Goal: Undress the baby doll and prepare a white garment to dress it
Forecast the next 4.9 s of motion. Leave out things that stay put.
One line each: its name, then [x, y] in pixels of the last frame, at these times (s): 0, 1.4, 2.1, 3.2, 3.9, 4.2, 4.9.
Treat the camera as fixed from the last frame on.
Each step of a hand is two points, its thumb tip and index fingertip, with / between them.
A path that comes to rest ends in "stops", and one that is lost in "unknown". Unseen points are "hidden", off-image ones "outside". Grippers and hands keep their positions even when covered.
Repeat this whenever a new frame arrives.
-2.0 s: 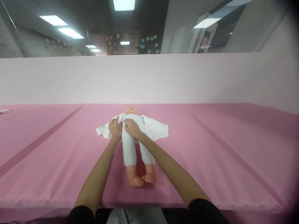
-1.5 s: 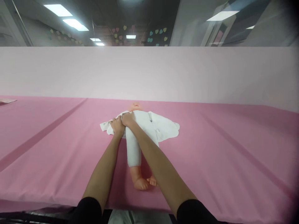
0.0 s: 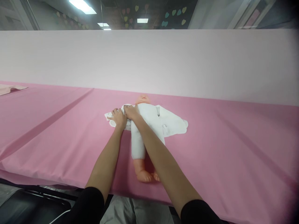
baby doll in white bodysuit: [147, 117] [147, 117] [148, 117] [147, 116] [141, 115] [141, 114] [137, 113]
left hand: [124, 112]/[121, 110] [118, 113]/[117, 108] [117, 117]/[117, 109] [142, 101]/[144, 97] [159, 116]/[164, 114] [166, 116]/[168, 114] [161, 113]/[165, 112]
right hand: [126, 112]/[124, 109] [130, 109]/[125, 107] [131, 108]/[128, 103] [161, 115]/[161, 114] [174, 120]/[172, 119] [177, 122]/[174, 118] [183, 122]/[182, 116]

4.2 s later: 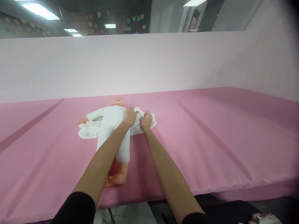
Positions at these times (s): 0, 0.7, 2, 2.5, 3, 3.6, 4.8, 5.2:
baby doll in white bodysuit: [113, 118] [109, 118] [109, 119] [110, 120] [109, 119] [107, 115] [72, 114] [72, 114]
white baby shirt with faint greenish print: [136, 123] [134, 125] [132, 127] [128, 128] stops
left hand: [134, 116]/[137, 113] [129, 114]/[133, 112] [124, 118]/[125, 115] [113, 115]/[109, 110] [108, 114]/[100, 113] [104, 109]/[95, 107] unknown
right hand: [144, 119]/[142, 116] [149, 118]/[148, 113] [143, 115]/[149, 111] [151, 115]/[150, 112] [109, 118]/[112, 122] [108, 112]/[110, 113] [76, 113]/[82, 111] unknown

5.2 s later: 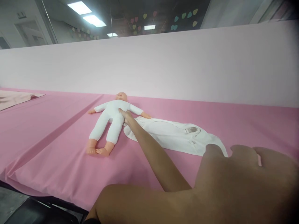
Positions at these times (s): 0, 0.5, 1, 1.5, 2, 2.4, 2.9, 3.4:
white baby shirt with faint greenish print: [172, 136] [172, 136] [167, 133] [167, 133] [167, 133] [169, 131] [180, 127] [296, 190]

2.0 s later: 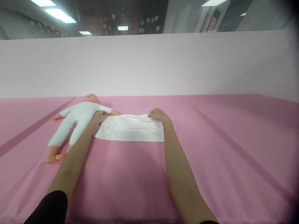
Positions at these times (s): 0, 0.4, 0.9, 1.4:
white baby shirt with faint greenish print: [131, 128] [132, 126] [132, 122] [134, 159]
left hand: [108, 114]/[108, 116] [112, 116]/[111, 115] [111, 105]/[112, 104] [91, 80]/[97, 78]
right hand: [151, 118]/[150, 118] [150, 112]/[149, 113] [156, 98]/[152, 97] [214, 76]/[211, 87]

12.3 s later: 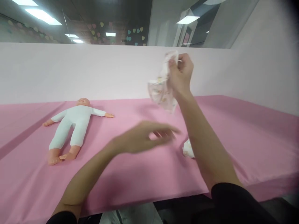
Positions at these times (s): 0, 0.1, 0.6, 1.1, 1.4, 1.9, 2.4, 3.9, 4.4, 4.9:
white baby shirt with orange print and neck label: hidden [146, 90] [115, 122] [114, 136] [116, 136] [115, 114] [115, 117] [117, 124] [125, 119] [137, 159]
left hand: [172, 139]/[181, 137] [139, 102]/[142, 100] [114, 97]/[120, 95] [121, 88]/[112, 105] [121, 88]/[111, 105] [74, 81]/[67, 96] [70, 83]/[74, 90] [90, 96]/[93, 102] [94, 93]/[95, 93] [96, 123]/[97, 123]

